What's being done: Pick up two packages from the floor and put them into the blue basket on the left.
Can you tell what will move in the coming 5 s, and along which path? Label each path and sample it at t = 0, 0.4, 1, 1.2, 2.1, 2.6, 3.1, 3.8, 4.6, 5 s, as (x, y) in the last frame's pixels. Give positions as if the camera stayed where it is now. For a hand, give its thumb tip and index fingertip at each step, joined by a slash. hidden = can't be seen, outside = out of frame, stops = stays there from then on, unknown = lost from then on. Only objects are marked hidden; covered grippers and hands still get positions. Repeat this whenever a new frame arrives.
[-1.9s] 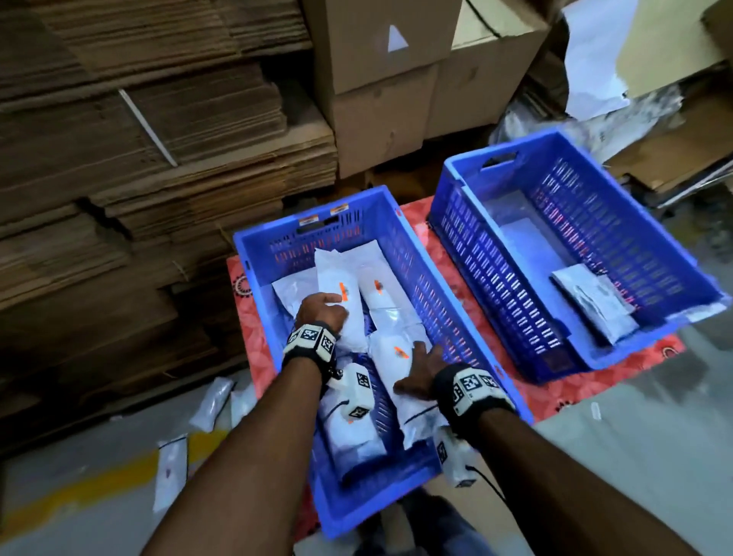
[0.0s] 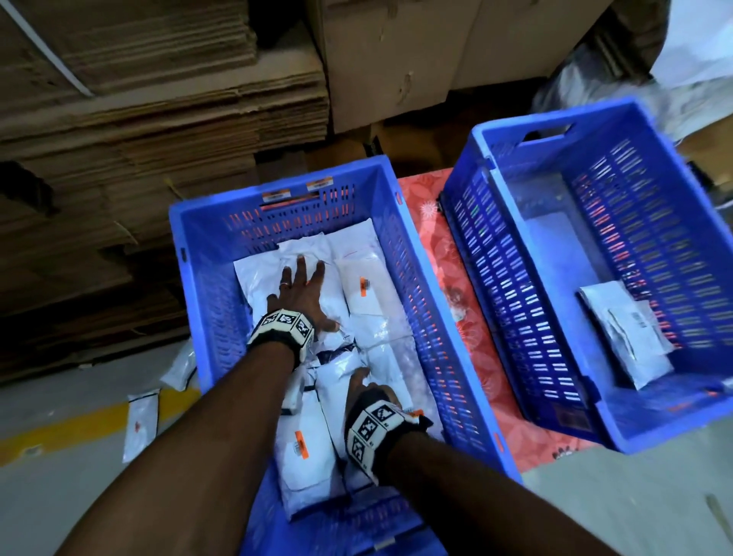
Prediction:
left hand: (338, 330)/(319, 263) (342, 327)/(317, 267) (308, 312)/(289, 280) (317, 317)/(305, 285) (301, 300)/(282, 278) (303, 301)/(280, 280) (318, 372)/(289, 330) (303, 435)/(285, 394) (310, 350)/(292, 316) (318, 343)/(298, 315)

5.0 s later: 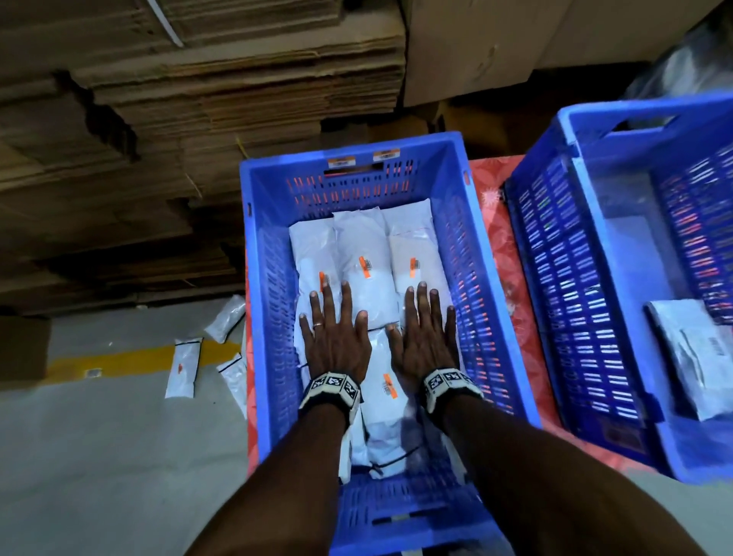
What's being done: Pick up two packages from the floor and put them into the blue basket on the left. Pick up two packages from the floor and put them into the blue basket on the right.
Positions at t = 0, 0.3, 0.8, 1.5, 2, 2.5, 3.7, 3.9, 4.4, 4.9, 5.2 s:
left hand: (362, 315)/(345, 285) (358, 316)/(340, 287) (358, 317)/(340, 288) (346, 305)/(335, 290) (317, 350)/(319, 337) (191, 486)/(195, 471) outside outside outside outside (23, 421)/(25, 423)
right hand: (393, 328)/(412, 292) (393, 329)/(413, 292) (403, 324)/(417, 289) (440, 302)/(431, 291) (398, 376)/(405, 350) (357, 448)/(360, 416) outside outside (94, 463)/(108, 441) (109, 450)/(128, 431) (136, 416)/(145, 404)

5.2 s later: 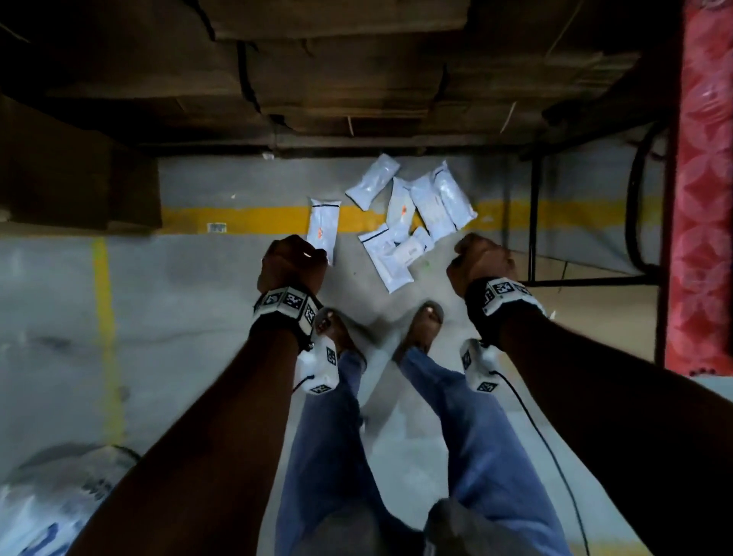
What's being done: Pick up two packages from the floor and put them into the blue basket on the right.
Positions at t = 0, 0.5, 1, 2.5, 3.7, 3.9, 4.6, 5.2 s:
white package with barcode label: (411, 248) (411, 248) (411, 248) (391, 204) outside hidden outside outside
long white package with printed label: (431, 207) (431, 207) (431, 207) (487, 214) outside outside outside outside
left hand: (322, 249)/(318, 254) (392, 256)/(369, 228) (407, 267)/(398, 238) (405, 268)/(350, 204) unknown
right hand: (460, 260)/(456, 248) (442, 258)/(444, 250) (426, 233)/(439, 220) (460, 236)/(514, 228) outside outside outside outside

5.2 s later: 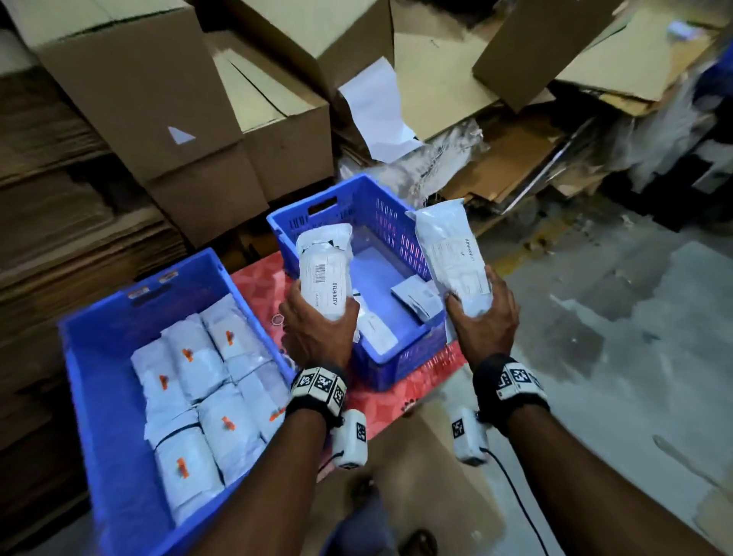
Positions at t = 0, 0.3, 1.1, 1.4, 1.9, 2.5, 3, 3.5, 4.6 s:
white package with barcode label: (324, 271) (331, 225) (329, 232) (333, 235) (347, 240) (348, 244) (340, 243) (338, 245) (341, 251)
long white package with printed label: (454, 258) (445, 208) (386, 209) (379, 198) (379, 185) (374, 197) (377, 217) (372, 230) (373, 239)
left hand: (352, 300)/(298, 283) (358, 243)/(308, 231) (351, 241)/(313, 245) (355, 244)/(319, 247) (370, 248)/(332, 250) (368, 249)/(335, 246) (358, 246)/(320, 254) (348, 244)/(329, 256) (342, 250)/(336, 258)
right hand: (450, 297)/(483, 273) (444, 239)/(470, 215) (393, 221)/(405, 211) (389, 215)/(400, 198) (386, 199)/(397, 186) (384, 211)/(389, 188) (386, 230)/(389, 211) (381, 242)/(385, 231) (383, 255)/(386, 242)

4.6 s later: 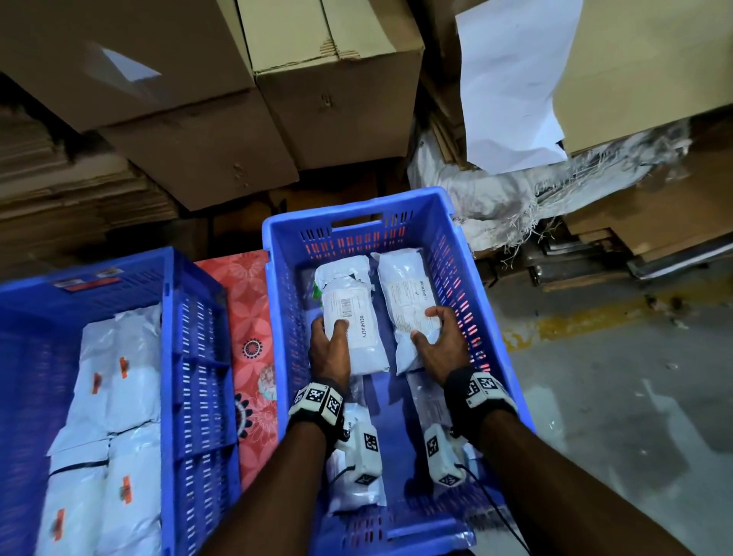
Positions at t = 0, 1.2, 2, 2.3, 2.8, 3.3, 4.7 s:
white package with barcode label: (349, 314) (365, 309) (406, 301) (406, 301) (411, 301) stops
long white package with printed label: (409, 303) hidden (366, 299) (366, 300) (346, 307) (340, 302) (329, 307)
left hand: (346, 320)/(341, 316) (360, 310)/(357, 308) (367, 317)/(357, 313) (371, 311)/(347, 303) (336, 319)/(324, 300) (362, 332)/(332, 292) (345, 309)/(322, 290)
right hand: (414, 334)/(425, 317) (393, 302)/(387, 311) (426, 304)/(429, 294) (424, 291)/(428, 289) (411, 305)/(428, 282) (404, 323)/(430, 291) (400, 303)/(410, 276)

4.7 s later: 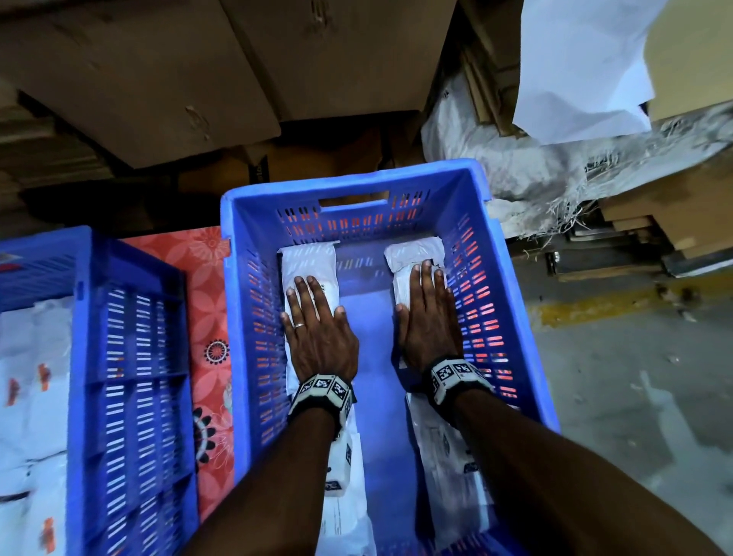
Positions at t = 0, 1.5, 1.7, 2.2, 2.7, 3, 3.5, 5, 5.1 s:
left hand: (335, 310)/(307, 284) (340, 439)/(292, 405) (348, 446)/(309, 422) (355, 371)/(332, 337) (351, 362)/(324, 330) (351, 362)/(325, 330) (350, 384)/(347, 365) unknown
right hand: (404, 304)/(418, 270) (430, 420)/(452, 373) (406, 433)/(448, 370) (427, 370)/(427, 320) (420, 369)/(427, 326) (420, 369)/(427, 326) (462, 386)/(452, 364) outside outside

